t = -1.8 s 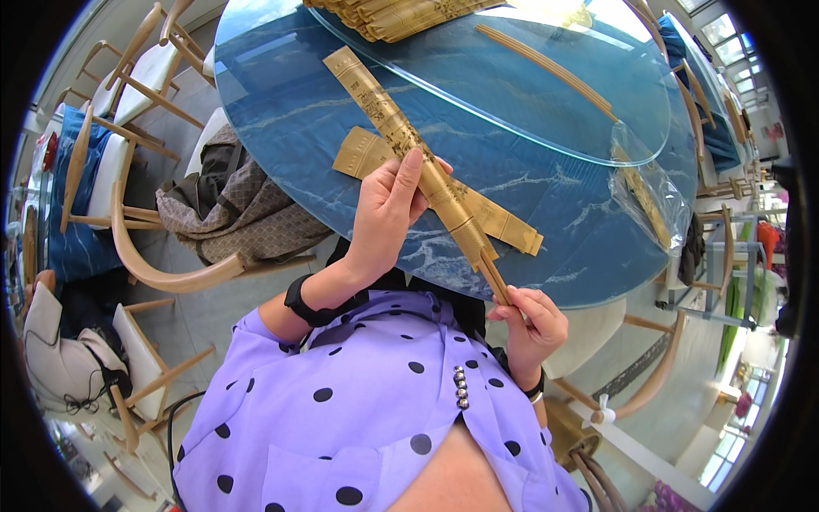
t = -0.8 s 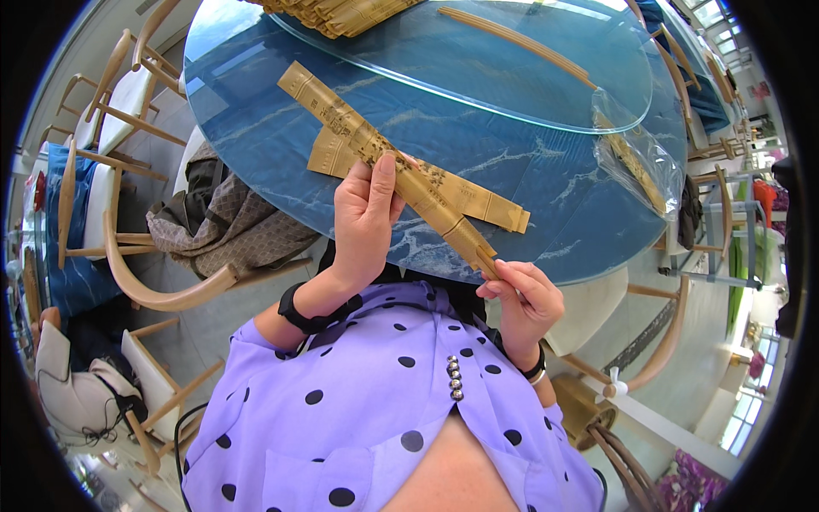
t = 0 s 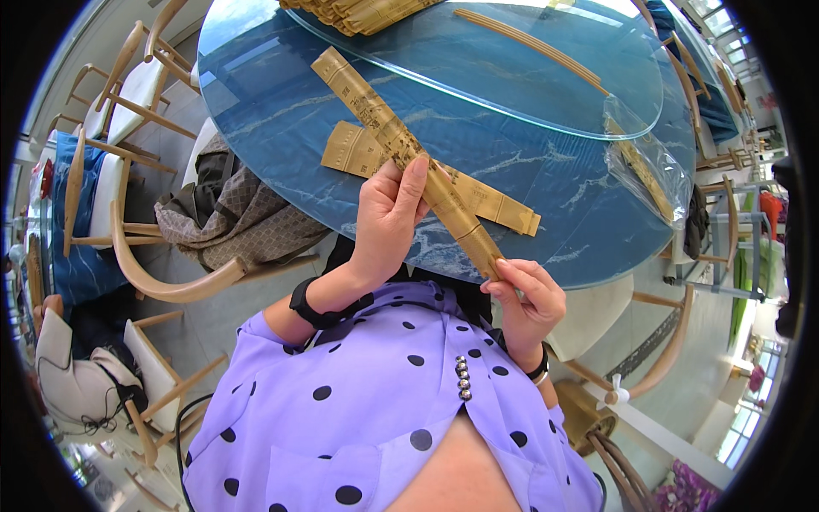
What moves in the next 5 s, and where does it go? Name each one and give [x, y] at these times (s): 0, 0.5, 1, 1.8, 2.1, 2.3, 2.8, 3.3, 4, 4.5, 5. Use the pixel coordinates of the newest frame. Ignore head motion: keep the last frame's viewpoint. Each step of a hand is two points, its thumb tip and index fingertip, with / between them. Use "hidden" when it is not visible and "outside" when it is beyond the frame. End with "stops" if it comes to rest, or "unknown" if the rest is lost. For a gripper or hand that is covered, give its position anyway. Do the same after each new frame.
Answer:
gold paper chopstick sleeve: [409, 156] [413, 162] [421, 157] [434, 155] [443, 149] [443, 150] [455, 141] [480, 80] outside hidden hidden
pair of wooden chopsticks: [494, 271] [475, 275] hidden hidden hidden hidden hidden hidden hidden hidden hidden
pair of wooden chopsticks: [536, 45] [536, 45] [536, 45] [536, 45] [536, 45] [536, 45] [536, 45] [536, 45] [536, 45] [532, 40] [520, 53]
left hand: [418, 158]/[442, 179] [411, 152]/[429, 172] [427, 152]/[436, 176] [438, 146]/[441, 179] [451, 152]/[459, 183] [448, 161]/[451, 192] [458, 165]/[464, 191] [460, 110]/[453, 118] outside [368, 36]/[373, 15] [380, 201]/[386, 181]
right hand: [487, 279]/[496, 262] [472, 280]/[487, 271] [458, 275]/[466, 253] [441, 272]/[451, 252] [444, 268]/[450, 245] [440, 271]/[444, 248] [446, 262]/[445, 236] [450, 278]/[463, 237] [555, 94]/[559, 90] [552, 68]/[555, 56] [542, 74]/[549, 70]

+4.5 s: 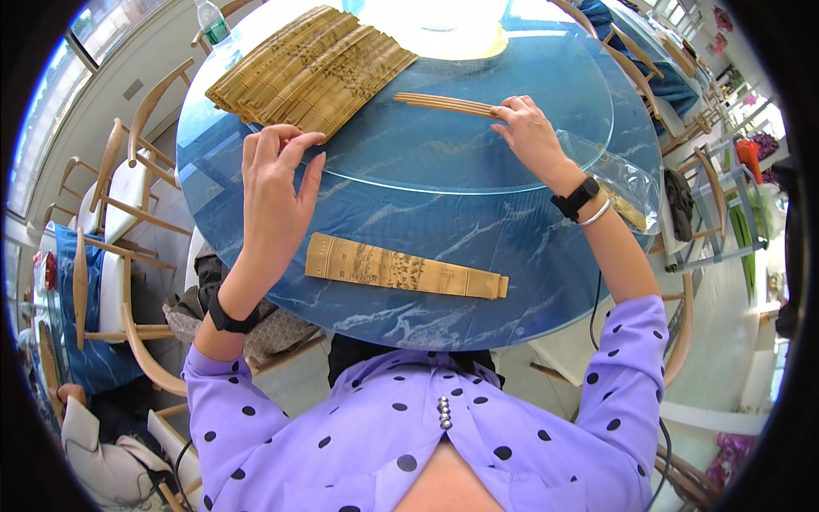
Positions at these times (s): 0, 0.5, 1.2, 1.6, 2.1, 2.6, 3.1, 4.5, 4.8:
gold paper chopstick sleeve: hidden hidden hidden hidden hidden [412, 278] [405, 276] [390, 298] [387, 292]
pair of wooden chopsticks: [468, 109] [461, 128] [445, 216] [457, 303] [491, 331] [515, 270] [491, 270] [479, 284] [473, 283]
stack of flat gold paper sleeves: [406, 271] [406, 271] [406, 271] [406, 271] [406, 271] [423, 271] [411, 272] [421, 277] [421, 277]
left hand: [317, 158]/[317, 137] [361, 301]/[362, 284] [320, 277]/[307, 229] [376, 280]/[398, 256] [435, 327]/[419, 315] [412, 291]/[421, 261] [464, 343]/[469, 280] [463, 350]/[465, 315] [460, 334]/[459, 304]
right hand: [495, 126]/[496, 113] [487, 136]/[492, 130] [482, 211]/[479, 202] [465, 305]/[475, 290] [480, 341]/[497, 326] [514, 295]/[519, 281] [485, 311]/[482, 308] [471, 337]/[469, 334] [470, 326]/[473, 326]

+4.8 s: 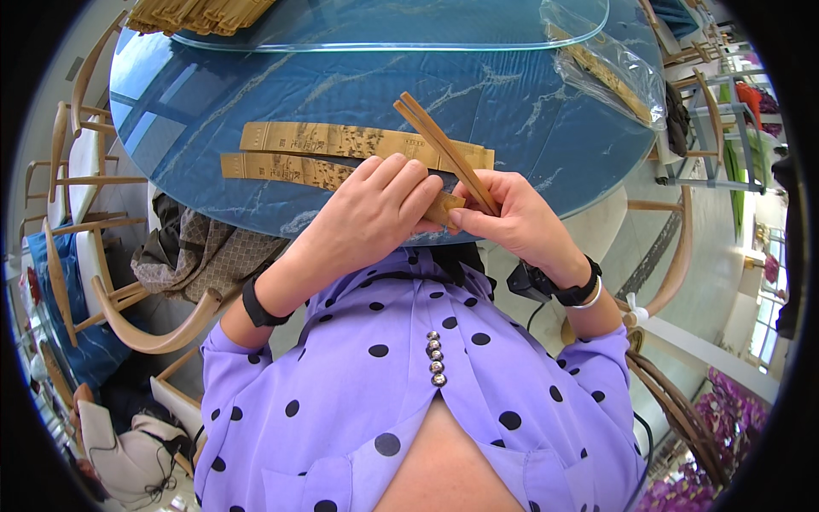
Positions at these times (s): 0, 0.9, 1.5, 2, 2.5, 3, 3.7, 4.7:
gold paper chopstick sleeve: [339, 177] [340, 186] [335, 179] [315, 168] [316, 167] [310, 156] [305, 134] [312, 130]
pair of wooden chopsticks: [449, 154] [434, 170] [441, 164] [534, 201] [529, 201] [489, 202] [454, 210] [441, 204]
left hand: [438, 224]/[433, 184] [428, 222]/[433, 191] [428, 211]/[430, 194] [405, 194]/[409, 160] [415, 193]/[411, 163] [416, 199]/[416, 159] [343, 165]/[379, 182] [357, 162]/[373, 175]
right hand: [450, 213]/[453, 213] [450, 215]/[457, 214] [449, 214]/[461, 211] [524, 213]/[543, 188] [511, 213]/[527, 184] [472, 210]/[485, 190] [447, 222]/[460, 196] [438, 220]/[450, 190]

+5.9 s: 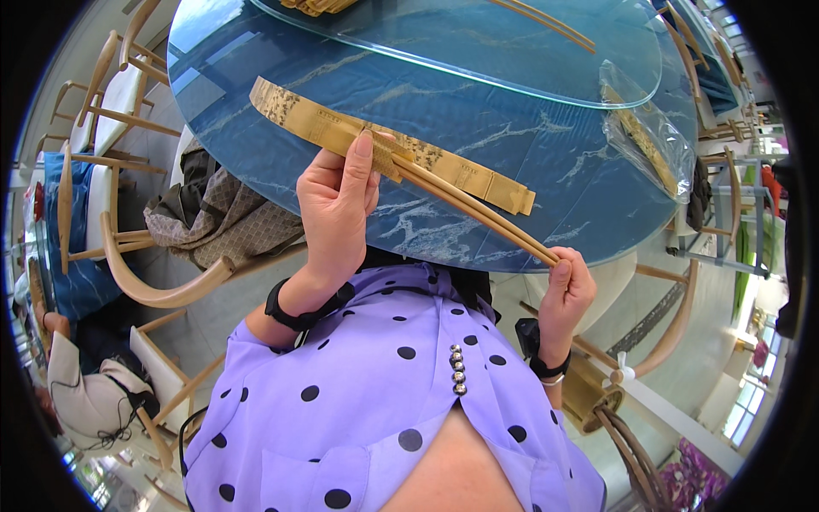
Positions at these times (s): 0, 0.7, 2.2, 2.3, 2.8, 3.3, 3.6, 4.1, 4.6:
gold paper chopstick sleeve: [324, 128] [344, 130] [356, 137] [352, 128] [345, 147] [342, 146] [340, 144] [334, 135] [332, 127]
pair of wooden chopsticks: [461, 201] [478, 206] [499, 224] [497, 223] [495, 224] [494, 221] [500, 221] [512, 217] [515, 224]
left hand: [356, 138]/[385, 140] [370, 135]/[401, 148] [386, 150]/[406, 162] [376, 139]/[401, 150] [340, 139]/[375, 142] [322, 130]/[359, 132] [332, 134]/[369, 135] [361, 138]/[394, 138] [371, 135]/[403, 138]
right hand: [560, 252]/[549, 258] [576, 253]/[561, 273] [565, 248]/[549, 272] [562, 248]/[543, 268] [597, 246]/[539, 225] [605, 268]/[546, 237] [603, 277]/[554, 241] [572, 237]/[550, 212] [565, 242]/[540, 238]

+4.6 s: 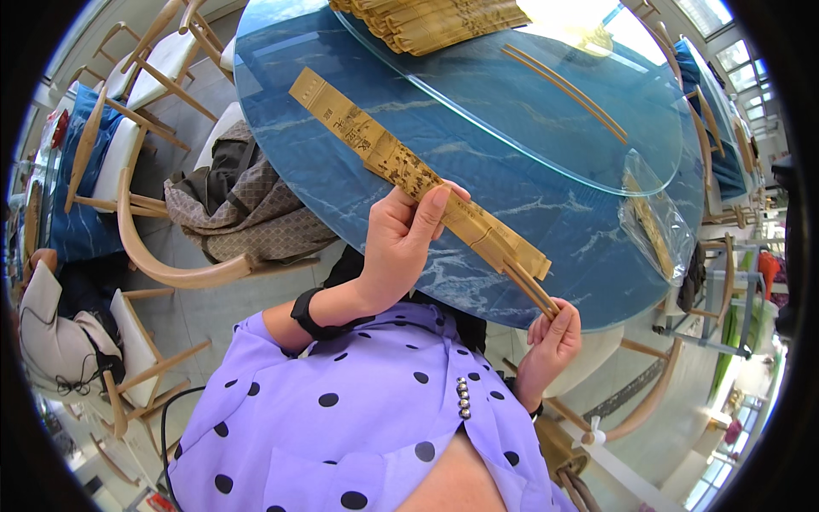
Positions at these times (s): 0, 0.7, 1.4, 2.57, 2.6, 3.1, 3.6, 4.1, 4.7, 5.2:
gold paper chopstick sleeve: [404, 169] [399, 154] [401, 128] [387, 131] [389, 132] [384, 128] [388, 131] [399, 130] [402, 143] [411, 139]
pair of wooden chopsticks: [529, 285] [516, 277] [506, 283] [495, 289] [496, 290] [489, 279] [480, 284] [492, 287] [498, 297] [501, 294]
left hand: [440, 187]/[461, 195] [402, 149]/[435, 166] [414, 133]/[436, 161] [386, 138]/[427, 159] [389, 139]/[429, 161] [379, 122]/[416, 145] [379, 122]/[415, 147] [396, 134]/[429, 154] [394, 136]/[434, 160] [399, 138]/[418, 171]
right hand: [569, 308]/[548, 302] [556, 305]/[535, 296] [517, 321]/[520, 296] [515, 325]/[504, 306] [514, 324]/[504, 305] [503, 315]/[509, 293] [487, 317]/[501, 296] [495, 310]/[507, 291] stops

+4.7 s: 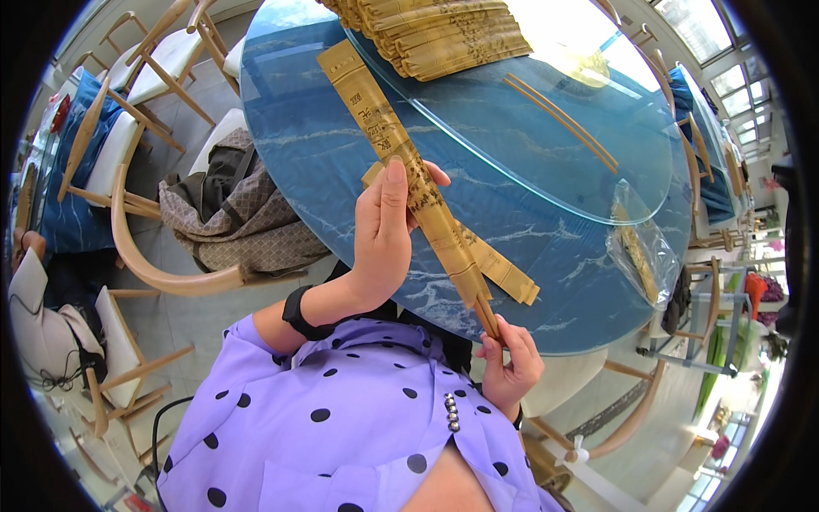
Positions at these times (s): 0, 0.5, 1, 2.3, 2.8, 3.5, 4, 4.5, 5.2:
gold paper chopstick sleeve: [408, 170] [416, 167] [422, 177] [417, 199] [424, 202] [428, 207] [439, 210] [460, 210] [489, 39]
pair of wooden chopsticks: [488, 320] [491, 318] [492, 325] [470, 333] hidden hidden hidden hidden hidden
left hand: [402, 164]/[437, 189] [405, 165]/[420, 198] [405, 176]/[428, 208] [400, 151]/[428, 187] [417, 161]/[438, 200] [421, 154]/[434, 194] [441, 173]/[448, 213] [460, 225]/[459, 255] [454, 91]/[443, 92]
right hand: [483, 334]/[495, 315] [487, 333]/[498, 315] [486, 335]/[497, 317] [463, 345]/[481, 334] [460, 336]/[475, 328] [452, 336]/[466, 328] [434, 337]/[443, 320] [430, 338]/[446, 312] [480, 334]/[492, 314]

